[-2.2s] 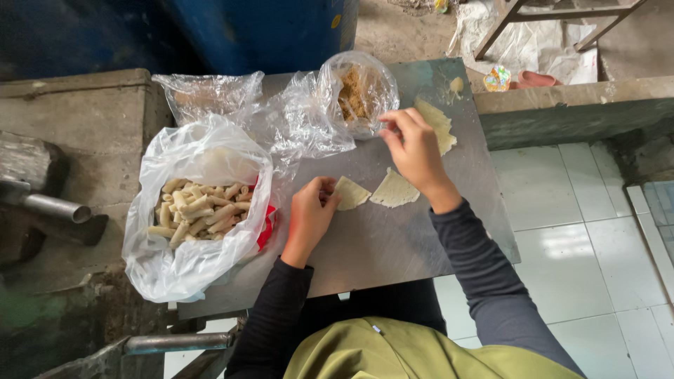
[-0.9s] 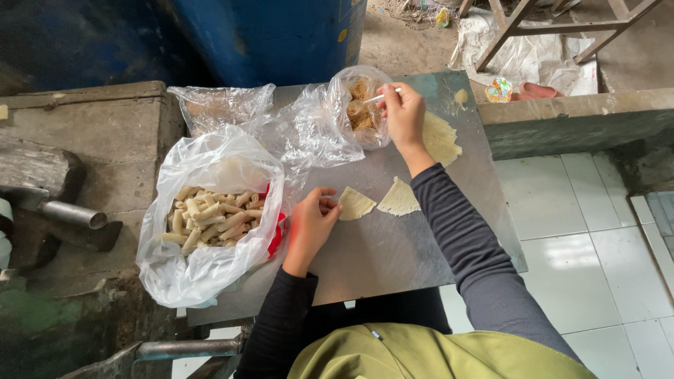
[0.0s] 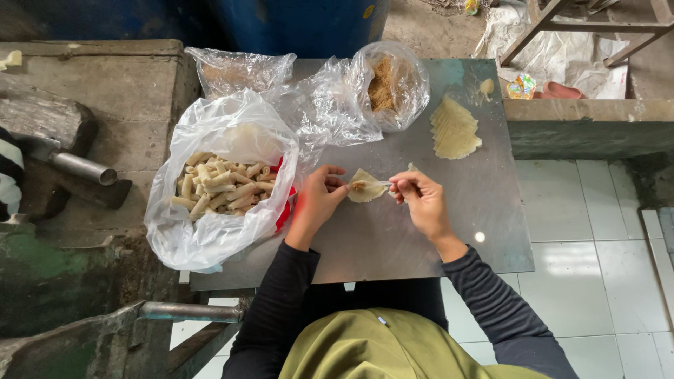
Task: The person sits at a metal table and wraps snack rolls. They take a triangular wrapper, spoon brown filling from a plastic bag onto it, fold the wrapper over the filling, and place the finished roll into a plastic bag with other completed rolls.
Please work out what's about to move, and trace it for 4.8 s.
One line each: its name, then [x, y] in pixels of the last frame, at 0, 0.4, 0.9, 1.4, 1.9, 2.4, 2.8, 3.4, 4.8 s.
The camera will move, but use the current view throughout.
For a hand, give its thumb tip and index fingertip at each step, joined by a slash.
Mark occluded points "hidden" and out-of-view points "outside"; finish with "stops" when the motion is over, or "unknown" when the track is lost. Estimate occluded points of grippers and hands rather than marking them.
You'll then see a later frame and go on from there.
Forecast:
small clear plastic spoon: [375, 184] [377, 194] [404, 89] [393, 96] [393, 96] [393, 96] [393, 96] [393, 96] hidden
triangular pastry wrapper: [364, 186] [364, 186] [366, 187] [367, 187] [367, 187] [362, 183] [360, 183] [359, 178] [357, 165]
left hand: [347, 186]/[342, 171] [346, 183]/[342, 173] [352, 191]/[349, 176] [357, 191]/[352, 178] [359, 191]/[355, 178] [360, 190]/[354, 177] [356, 205]/[356, 195] [353, 183]/[351, 182] [355, 163]/[347, 162]
right hand: [400, 181]/[392, 180] [409, 206]/[398, 201] [438, 98]/[426, 90] [382, 189]/[388, 182] [382, 189]/[386, 185] [371, 197]/[367, 186] [374, 196]/[362, 189] [362, 183]/[360, 179] [361, 161]/[366, 159]

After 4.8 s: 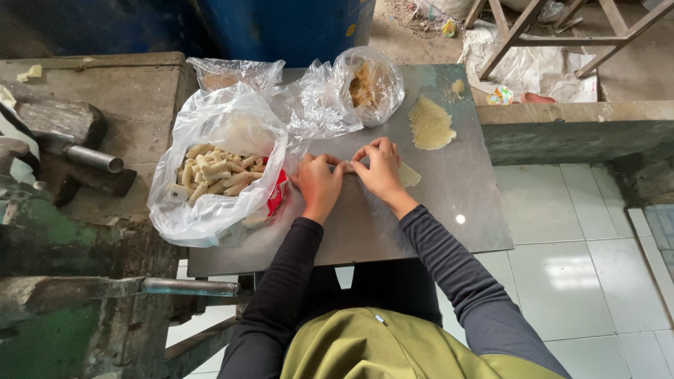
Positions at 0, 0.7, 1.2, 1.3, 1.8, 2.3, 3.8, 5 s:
small clear plastic spoon: hidden hidden hidden hidden hidden [370, 77] [379, 182] [388, 114]
triangular pastry wrapper: [347, 166] [345, 157] [324, 146] [276, 145] hidden hidden hidden hidden
triangular pastry wrapper: [409, 175] [409, 175] [409, 175] [409, 175] [409, 175] [409, 175] [361, 184] [362, 184]
left hand: [344, 164]/[337, 163] [341, 137]/[334, 141] [326, 154]/[315, 154] [275, 154]/[265, 153] [338, 176]/[326, 171] [350, 188]/[343, 189] [345, 190]/[338, 184] [345, 195]/[347, 184]
right hand: [350, 164]/[355, 161] [361, 139]/[366, 138] [377, 169]/[377, 166] [360, 175]/[361, 170] [368, 115]/[374, 102] [376, 61]/[374, 62] [405, 180]/[399, 178] [389, 123]/[392, 102]

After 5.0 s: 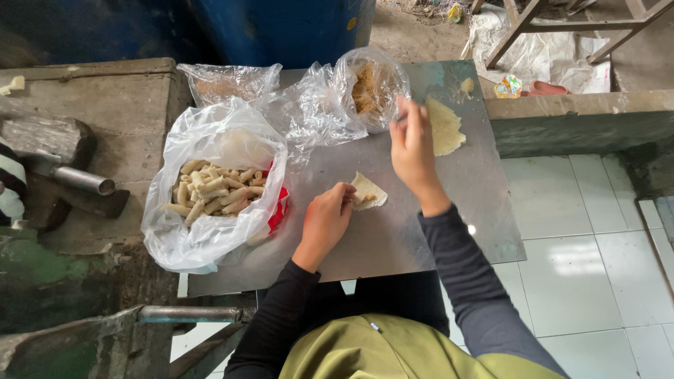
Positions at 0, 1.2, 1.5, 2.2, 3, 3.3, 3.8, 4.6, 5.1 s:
triangular pastry wrapper: [366, 194] [361, 184] [361, 185] [359, 181] [360, 174] [357, 163] [352, 161] [202, 210] [202, 210]
triangular pastry wrapper: hidden hidden hidden hidden hidden hidden hidden [429, 136] [459, 128]
left hand: [348, 200]/[350, 189] [358, 195]/[355, 191] [356, 185]/[350, 182] [356, 180]/[351, 177] [353, 172]/[349, 169] [350, 140]/[340, 138] [349, 162]/[343, 157] [403, 158]/[399, 151] [422, 133]/[416, 129]
right hand: [393, 125]/[396, 103] [366, 189]/[364, 185] [364, 186]/[368, 179] [365, 179]/[371, 172] [365, 173]/[369, 170] [361, 143]/[368, 139] [433, 154]/[436, 143] [424, 140]/[426, 139] [474, 111]/[470, 113]

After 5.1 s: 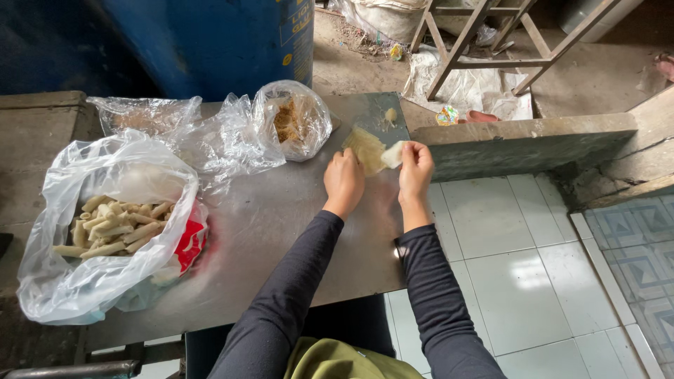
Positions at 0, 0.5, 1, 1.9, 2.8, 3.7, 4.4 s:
small clear plastic spoon: hidden hidden hidden hidden [305, 130] [332, 123] [314, 232]
triangular pastry wrapper: hidden [351, 176] [340, 189] [313, 207] [304, 226] stops
triangular pastry wrapper: [394, 155] [393, 165] [352, 214] stops
thin pale pastry wrapper: hidden [363, 167] [353, 173] [350, 160] [365, 153] stops
left hand: [360, 160]/[354, 157] [332, 171]/[328, 164] [328, 181]/[324, 175] [298, 201]/[296, 195] [287, 230]/[283, 224] stops
right hand: [406, 139]/[403, 140] [400, 146]/[397, 147] [358, 183]/[364, 175] [366, 160]/[365, 157] [301, 136]/[305, 127] [365, 117]/[355, 117] [341, 236]/[330, 232]

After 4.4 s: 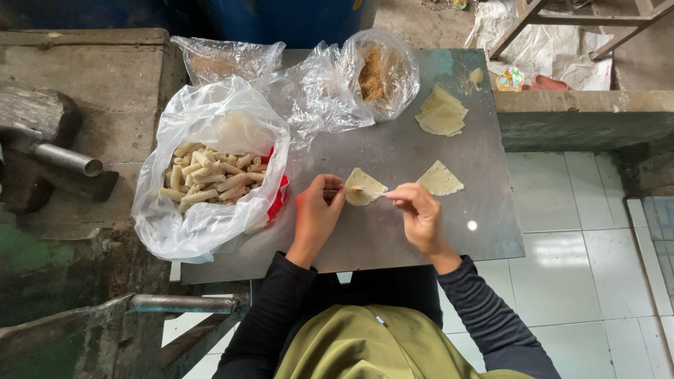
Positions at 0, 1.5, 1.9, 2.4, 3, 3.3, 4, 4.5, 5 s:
small clear plastic spoon: [372, 194] [386, 85] [386, 85] [386, 85] [386, 85] [386, 85] hidden hidden hidden
triangular pastry wrapper: [362, 187] [367, 186] [365, 185] [365, 184] [364, 184] [361, 181] [360, 181] [356, 179] [357, 175]
left hand: [343, 189]/[339, 183] [355, 193]/[351, 183] [358, 195]/[353, 184] [359, 194]/[352, 184] [359, 194]/[353, 184] [358, 195]/[354, 181] [352, 188]/[350, 187] [350, 178]/[347, 176] [354, 182]/[347, 181]
right hand: [400, 200]/[391, 196] [388, 130]/[397, 113] [381, 188]/[385, 186] [382, 190]/[390, 183] [380, 187]/[385, 184] [365, 197]/[367, 183] [366, 194]/[364, 186] [361, 177]/[363, 174] [364, 176]/[366, 176]

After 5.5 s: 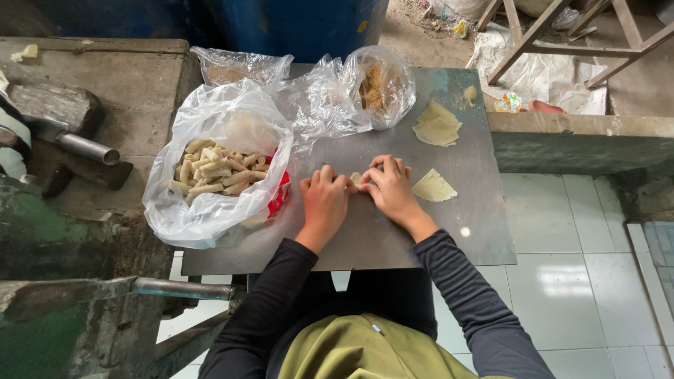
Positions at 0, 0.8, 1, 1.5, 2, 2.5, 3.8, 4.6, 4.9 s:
triangular pastry wrapper: [356, 183] [354, 171] [355, 164] [312, 147] [224, 193] stops
triangular pastry wrapper: [434, 187] [434, 187] [434, 187] [417, 181] [374, 187] stops
left hand: [353, 189]/[348, 187] [347, 156]/[336, 151] [354, 149]/[343, 149] [307, 154]/[303, 155] [298, 178]/[292, 165] [360, 197]/[351, 197] [356, 199]/[349, 198] [358, 201]/[349, 197] [363, 197]/[358, 194]
right hand: [363, 188]/[366, 184] [357, 158]/[362, 156] [374, 143]/[376, 141] [418, 180]/[420, 181] [409, 148]/[405, 146] [371, 113]/[372, 102] [366, 128]/[373, 115] [369, 71]/[370, 72] [391, 75]/[387, 82]

